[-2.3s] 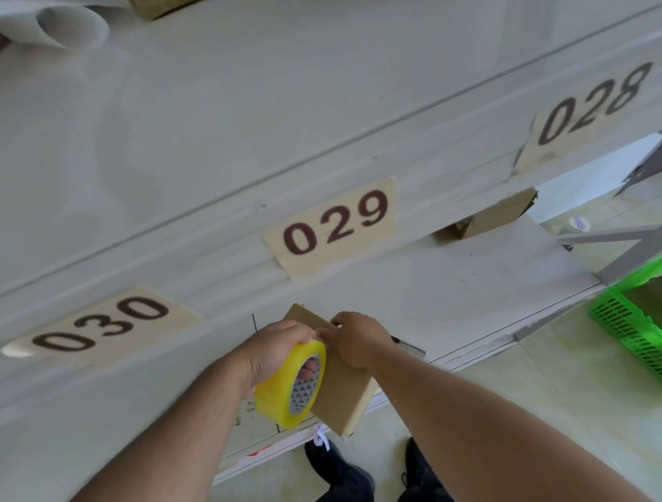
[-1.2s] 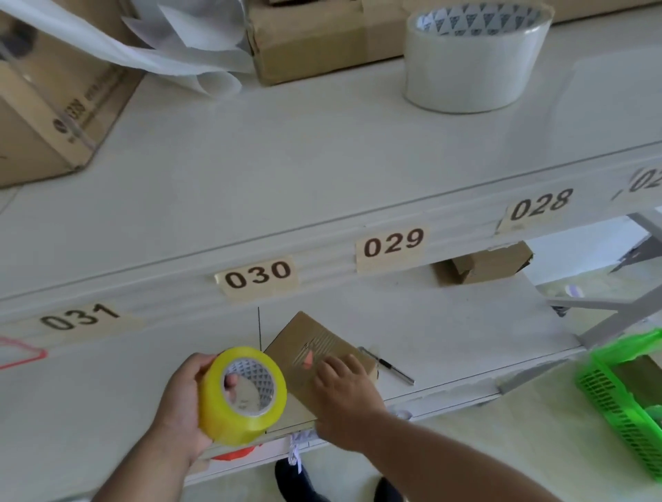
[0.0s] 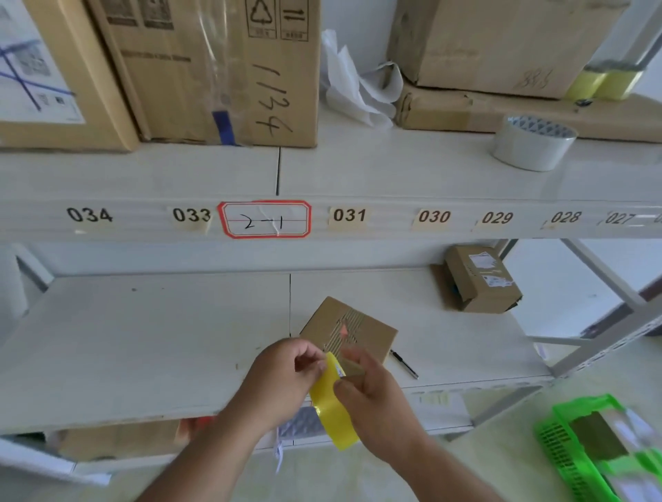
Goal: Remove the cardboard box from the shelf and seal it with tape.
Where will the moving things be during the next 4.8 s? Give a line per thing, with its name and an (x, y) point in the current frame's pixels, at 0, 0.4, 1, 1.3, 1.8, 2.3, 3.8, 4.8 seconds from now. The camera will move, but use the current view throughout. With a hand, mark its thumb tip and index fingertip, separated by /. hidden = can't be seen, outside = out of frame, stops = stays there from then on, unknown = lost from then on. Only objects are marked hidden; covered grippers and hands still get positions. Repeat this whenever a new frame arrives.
small brown cardboard box: (348, 333) (348, 333) (348, 333) (348, 333) (348, 333) (348, 333) (348, 333) (337, 359)
yellow tape roll: (334, 401) (371, 404) (404, 405) (410, 390) (417, 384) (414, 388) (384, 377) (239, 358)
left hand: (322, 363)/(327, 364) (350, 354)/(355, 361) (375, 347)/(393, 343) (380, 332)/(385, 328) (397, 336)/(396, 317) (399, 337)/(397, 330) (377, 361)/(389, 369) (315, 341)/(312, 354)
right hand: (342, 386)/(335, 360) (350, 378)/(338, 351) (391, 374)/(377, 361) (399, 357)/(387, 346) (405, 349)/(393, 340) (398, 355)/(393, 347) (389, 349)/(378, 375) (362, 364)/(378, 363)

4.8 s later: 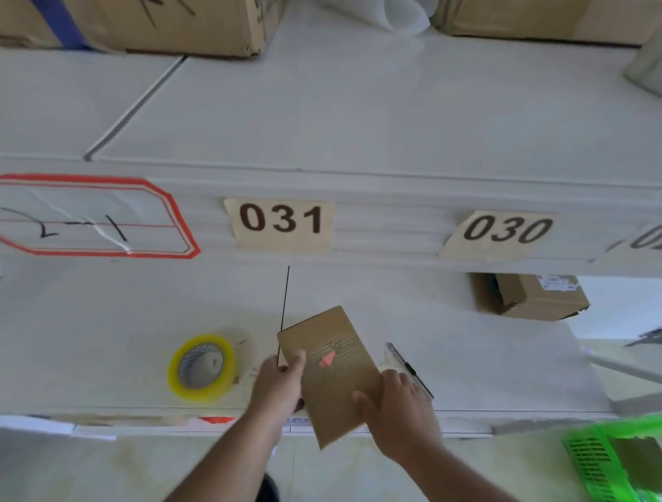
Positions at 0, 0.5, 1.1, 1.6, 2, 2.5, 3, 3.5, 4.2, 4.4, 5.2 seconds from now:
small brown cardboard box: (331, 371) (342, 363) (336, 377) (334, 352) (323, 345) (337, 349) (324, 375) (335, 353) (325, 365) (337, 363) (337, 358)
left hand: (302, 351)/(298, 365) (312, 374)/(322, 378) (304, 380)/(312, 381) (303, 352)/(320, 359) (306, 355)/(321, 360) (297, 373)/(310, 375) (297, 381)/(304, 383) (299, 356)/(304, 355) (307, 351)/(283, 341) (308, 351)/(291, 331) (234, 397)/(212, 361)
right hand: (359, 387)/(381, 383) (317, 425)/(313, 391) (360, 332)/(356, 347) (323, 403)/(322, 373) (319, 361)/(338, 324) (325, 397)/(318, 356) (329, 356)/(342, 328) (330, 437)/(327, 393) (341, 321)/(363, 300) (374, 394)/(388, 366) (402, 377)/(415, 354)

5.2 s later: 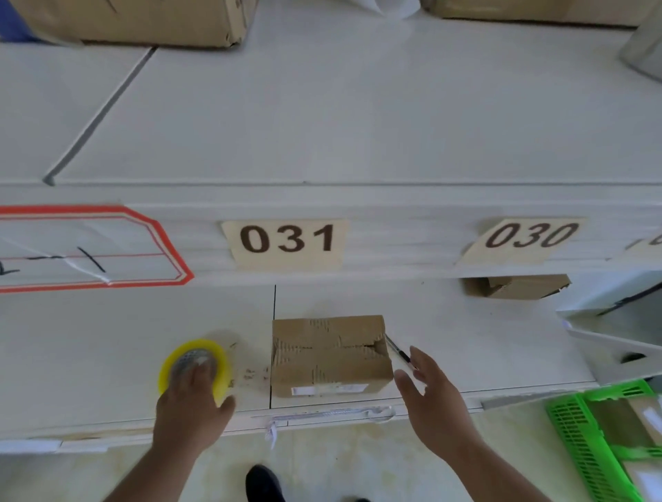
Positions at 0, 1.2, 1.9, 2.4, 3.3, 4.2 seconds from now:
yellow tape roll: (194, 371) (382, 418) (329, 447) (328, 439) (455, 345) (440, 352)
left hand: (230, 400)/(204, 366) (320, 377)/(322, 363) (276, 387)/(274, 380) (271, 376)/(284, 389) (252, 343)/(257, 353) (254, 348)/(257, 353)
right hand: (399, 368)/(410, 344) (352, 443)/(375, 434) (312, 387)/(377, 400) (320, 407)/(376, 398) (402, 322)/(458, 328) (391, 332)/(440, 339)

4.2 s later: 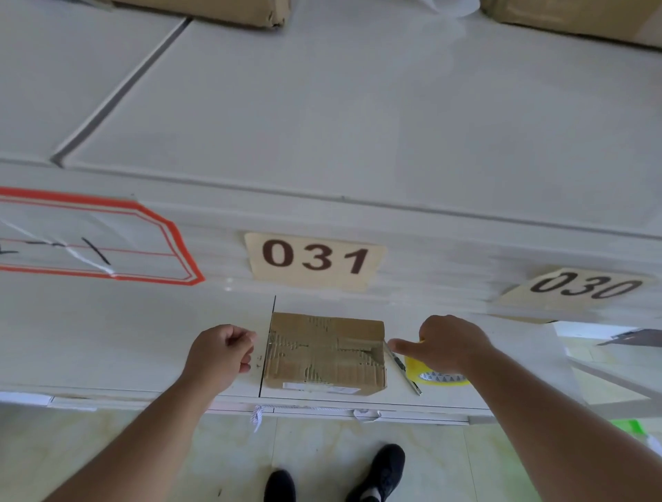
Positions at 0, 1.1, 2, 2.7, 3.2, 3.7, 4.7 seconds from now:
small brown cardboard box: (326, 354) (327, 353) (322, 347) (360, 361) (310, 373) (286, 364) (287, 361)
yellow tape roll: (439, 368) (429, 375) (428, 379) (445, 380) (340, 353) (369, 371) (397, 381)
left hand: (251, 336)/(253, 342) (277, 355)/(286, 326) (340, 402)/(341, 348) (382, 401)/(400, 329) (297, 374)/(302, 316) (262, 380)/(264, 308) (264, 379)/(265, 306)
right hand: (390, 340)/(438, 353) (385, 342)/(427, 363) (389, 343)/(427, 364) (402, 340)/(445, 361) (288, 326)/(327, 321) (312, 332)/(352, 326) (340, 355)/(394, 363)

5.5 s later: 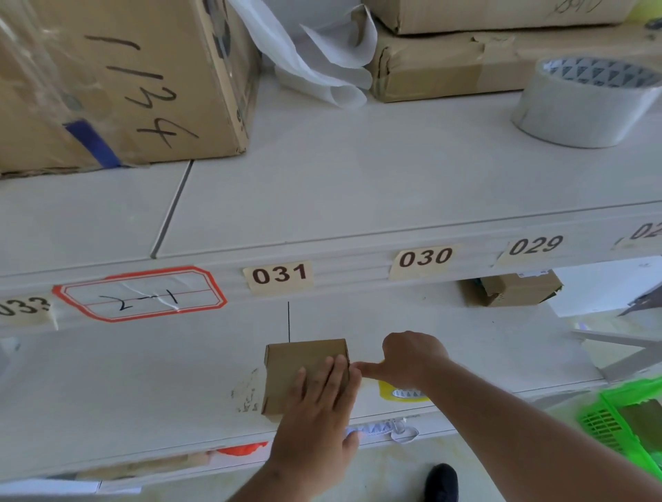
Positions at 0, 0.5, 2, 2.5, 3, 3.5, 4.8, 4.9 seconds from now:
small brown cardboard box: (302, 373) (299, 370) (332, 390) (334, 389) (335, 390) (323, 385) (352, 382) (351, 381)
yellow tape roll: (405, 386) (409, 388) (431, 377) (431, 390) (427, 392) (422, 398) (454, 379) (453, 382)
left hand: (359, 449)/(348, 379) (355, 398)/(345, 352) (303, 407)/(292, 356) (303, 407)/(292, 355) (342, 430)/(325, 381) (400, 409)/(385, 344) (337, 397)/(320, 339) (339, 396)/(321, 338)
right hand: (351, 364)/(396, 368) (352, 361)/(400, 369) (380, 366)/(424, 362) (382, 377)/(423, 374) (379, 378)/(418, 377) (388, 373)/(421, 390) (403, 361)/(448, 365) (402, 363)/(447, 368)

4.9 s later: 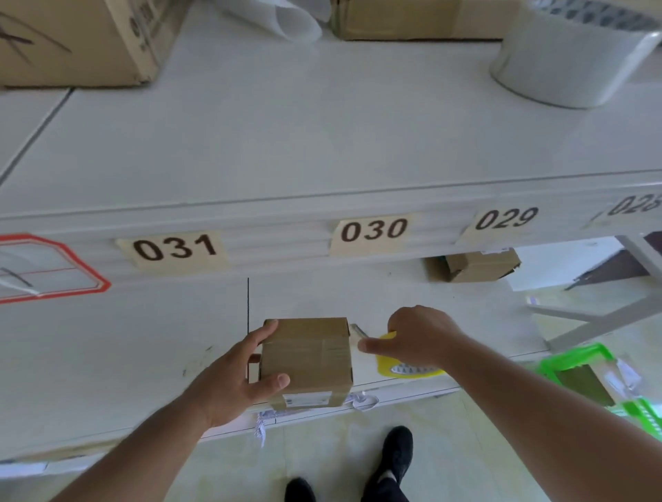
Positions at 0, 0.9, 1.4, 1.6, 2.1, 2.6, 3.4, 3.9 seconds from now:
small brown cardboard box: (305, 361) (303, 353) (314, 366) (283, 356) (293, 372) (315, 367) stops
yellow tape roll: (410, 359) (387, 369) (364, 350) (319, 346) (288, 335) (295, 339) (291, 346) (292, 348)
slim black and silver utility knife: (361, 332) (361, 332) (361, 332) (361, 332) (361, 332) (369, 342) (341, 315) (336, 313)
left hand: (290, 378)/(276, 317) (349, 382)/(334, 301) (297, 383)/(296, 297) (265, 340)/(250, 310) (306, 307)/(310, 332) (313, 304)/(319, 300) (319, 311)/(315, 316) (322, 313)/(318, 318)
right hand: (360, 341)/(405, 345) (353, 335)/(389, 354) (361, 328)/(354, 328) (306, 313)/(303, 330) (310, 294)/(288, 338) (380, 352)/(384, 353) (352, 316)/(362, 334) (354, 320)/(355, 329)

